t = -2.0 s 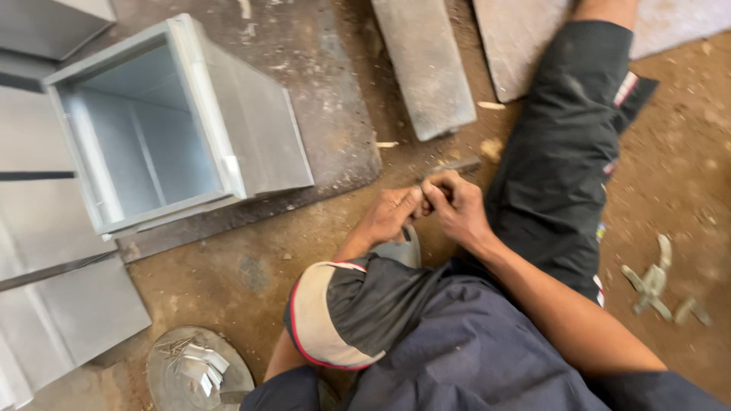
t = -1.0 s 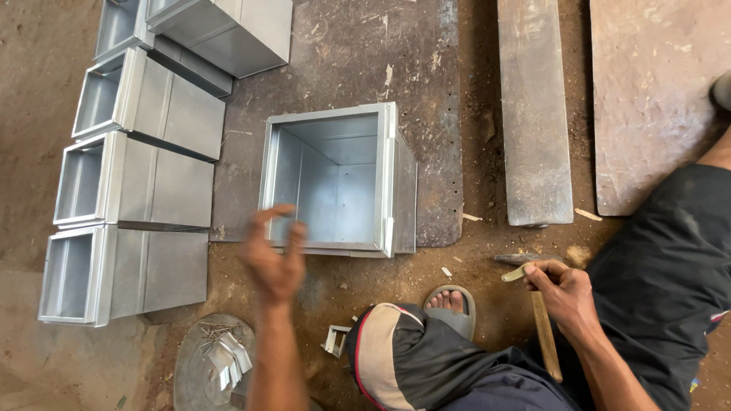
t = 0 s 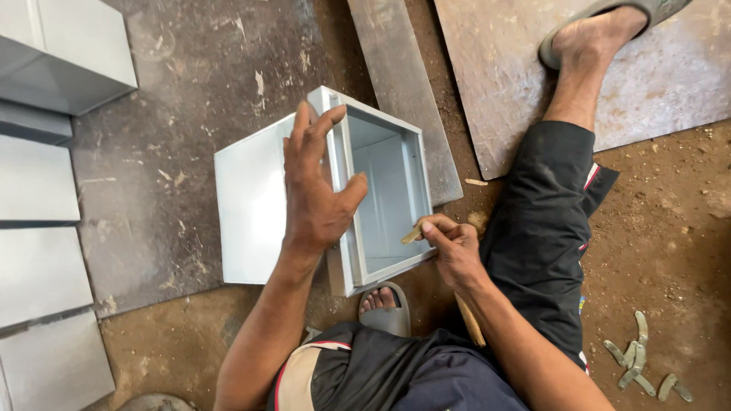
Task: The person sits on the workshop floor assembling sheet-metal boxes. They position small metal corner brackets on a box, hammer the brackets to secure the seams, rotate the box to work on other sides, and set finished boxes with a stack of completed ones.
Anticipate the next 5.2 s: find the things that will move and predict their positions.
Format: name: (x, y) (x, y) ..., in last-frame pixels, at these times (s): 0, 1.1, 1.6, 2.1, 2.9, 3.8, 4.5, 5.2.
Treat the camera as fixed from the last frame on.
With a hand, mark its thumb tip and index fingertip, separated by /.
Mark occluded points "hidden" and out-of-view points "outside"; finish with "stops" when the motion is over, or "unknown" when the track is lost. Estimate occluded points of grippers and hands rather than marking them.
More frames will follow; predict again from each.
open sheet-metal box: (326, 194) (309, 210) (309, 209) (310, 209) (309, 210) (305, 214) (308, 212) (306, 208)
wooden-handled hammer: (468, 314) (468, 314) (468, 314) (468, 314) (468, 314) (484, 238) (434, 176) (430, 182)
small curved brass strip: (412, 235) (414, 156) (412, 155) (412, 154) (412, 155) (426, 155) stops
left hand: (356, 178)/(333, 110) (391, 183)/(389, 120) (390, 185)/(386, 123) (392, 190)/(390, 133) (394, 188)/(389, 137) (375, 164)/(384, 131) (378, 165)/(382, 131) (382, 162)/(376, 124)
right hand: (425, 223)/(418, 225) (422, 153)/(426, 156) (414, 161)/(415, 162) (413, 160)/(413, 160) (410, 161)/(410, 160) (486, 282)/(505, 278) (449, 197)/(458, 206) (447, 203)/(459, 207)

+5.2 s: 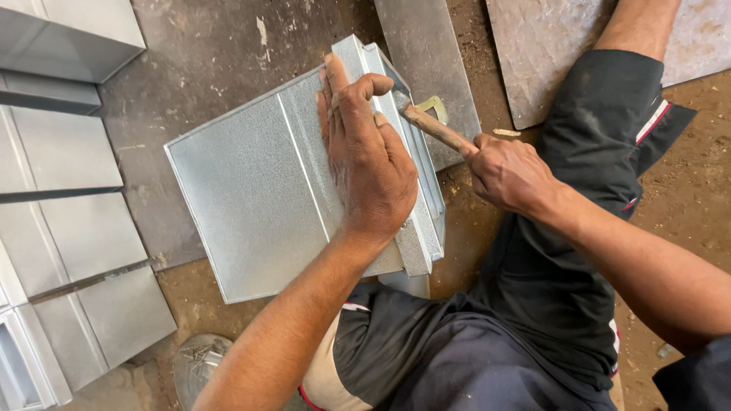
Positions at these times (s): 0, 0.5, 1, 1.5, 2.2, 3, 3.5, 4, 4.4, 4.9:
wooden-handled hammer: (445, 135) (443, 135) (443, 132) (441, 121) (442, 125) (443, 118) (443, 128) (444, 131) (440, 122) (440, 121)
left hand: (376, 120)/(364, 74) (374, 116)/(368, 75) (376, 115)/(371, 73) (375, 113)/(358, 64) (375, 111)/(361, 61) (375, 111)/(358, 59) (376, 108)/(341, 43) (378, 111)/(375, 68) stops

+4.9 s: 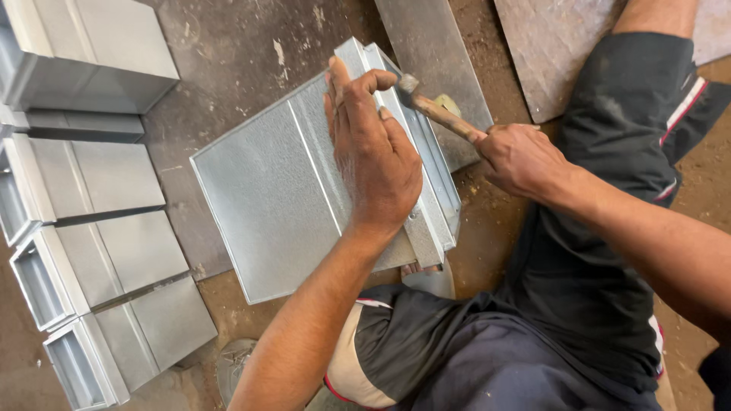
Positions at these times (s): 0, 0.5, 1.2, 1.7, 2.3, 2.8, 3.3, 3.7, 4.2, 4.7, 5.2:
open sheet-metal box: (324, 174) (323, 174) (328, 190) (350, 165) (345, 124) outside outside outside hidden hidden hidden
wooden-handled hammer: (449, 120) (447, 128) (533, 191) (534, 235) stops
small curved brass strip: (447, 103) (447, 103) (441, 106) (446, 102) outside hidden hidden hidden hidden hidden hidden
left hand: (382, 113)/(381, 76) (382, 115)/(377, 72) (385, 129)/(355, 99) (367, 145)/(329, 102) (302, 157)/(291, 113) (350, 196)/(363, 171) (382, 233)/(393, 217) (397, 245)/(400, 224) (315, 260)/(311, 245) (284, 252)/(280, 243) (251, 166)/(244, 158)
right hand: (484, 161)/(490, 156) (482, 162)/(493, 159) (516, 219)/(534, 249) (448, 249)/(465, 229) (413, 233)/(411, 218) outside unknown

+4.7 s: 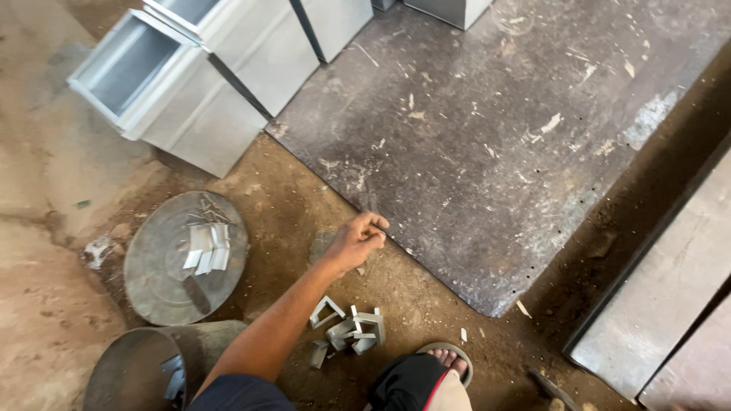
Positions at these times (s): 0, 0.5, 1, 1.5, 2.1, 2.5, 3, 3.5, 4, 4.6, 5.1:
open sheet-metal box: (451, 10) (451, 10) (455, 4) outside (507, 199) (515, 219) (486, 252) (512, 242) (526, 213) (523, 210) (533, 211)
L-shaped metal corner bracket: (327, 309) (327, 309) (327, 309) (327, 309) (327, 309) (327, 309) (327, 309) (370, 294) (551, 376) (582, 315) (583, 323)
left hand: (382, 237)/(385, 226) (449, 163)/(453, 153) (444, 55)/(444, 30) (462, 17)/outside (435, 276)/(450, 263) (438, 273)/(467, 250) (335, 293)/(334, 270) (357, 291)/(365, 282) (569, 353)/(595, 366) (524, 311)/(553, 262) (543, 321)/(627, 324)
right hand: (603, 348)/(630, 340) (496, 250)/(504, 269) (495, 248)/(500, 266) (496, 249)/(495, 273) (527, 287)/(566, 279) (499, 276)/(526, 283) (507, 279)/(521, 280) (549, 277)/(559, 273) (578, 380)/(557, 364) (593, 328)/(604, 313) (581, 332)/(594, 318)

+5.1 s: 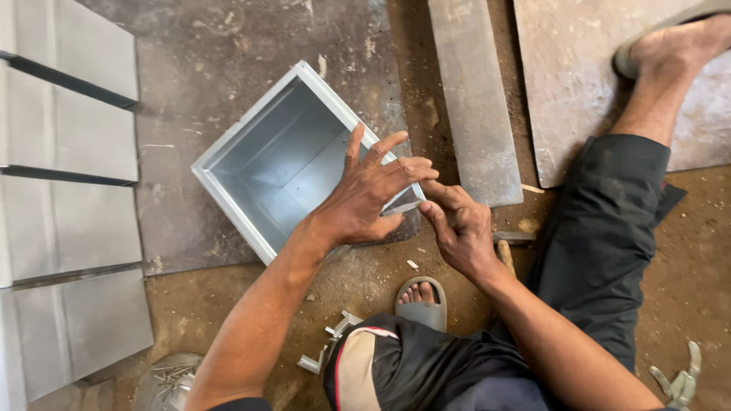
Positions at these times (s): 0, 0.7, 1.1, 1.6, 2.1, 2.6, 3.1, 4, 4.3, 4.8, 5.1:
open sheet-metal box: (299, 166) (305, 165) (299, 179) (297, 171) (295, 175) (293, 179) (291, 179) (289, 157) (298, 149) (347, 189) (337, 210)
wooden-handled hammer: (506, 260) (506, 260) (505, 279) (474, 195) (426, 173) (423, 164) (412, 168) (401, 331) stops
L-shaped metal corner bracket: (412, 198) (406, 186) (406, 178) (392, 129) (381, 127) (376, 127) (371, 122) (366, 102) (388, 129) (474, 196) (460, 192)
left hand: (399, 219)/(429, 172) (395, 209)/(427, 157) (398, 195)/(412, 156) (391, 154)/(394, 111) (387, 154)/(383, 87) (382, 149)/(380, 86) (379, 142)/(372, 81) (376, 119)/(365, 64) (397, 142)/(401, 89) (458, 196)/(483, 147) (442, 182)/(437, 138)
right hand: (420, 203)/(419, 185) (426, 194)/(418, 177) (491, 286)/(508, 284) (470, 206)/(459, 233) (427, 173)/(419, 205) (427, 159)/(428, 195) (412, 165)/(411, 199) unknown

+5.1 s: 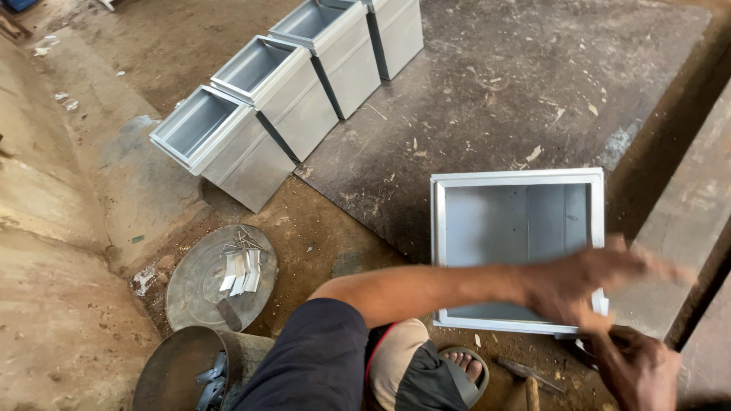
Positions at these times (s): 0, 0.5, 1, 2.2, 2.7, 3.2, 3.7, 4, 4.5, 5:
open sheet-metal box: (517, 251) (512, 280) (642, 237) (612, 252) (611, 258) (604, 260) (600, 262) (606, 258) (601, 264) (601, 264)
wooden-handled hammer: (532, 390) (532, 390) (532, 390) outside (662, 369) (653, 366) (659, 368) (656, 362) (668, 377) (666, 377)
L-shaped metal corner bracket: (585, 338) (619, 345) (657, 353) hidden hidden hidden hidden hidden hidden hidden
left hand: (605, 309)/(664, 270) (559, 247)/(618, 226) (667, 289)/outside outside outside outside outside outside outside outside
right hand: (598, 332)/(605, 326) (576, 359)/(581, 360) (641, 357)/(652, 348) outside (643, 409)/outside (633, 402)/outside (638, 405)/outside (636, 403)/outside outside outside

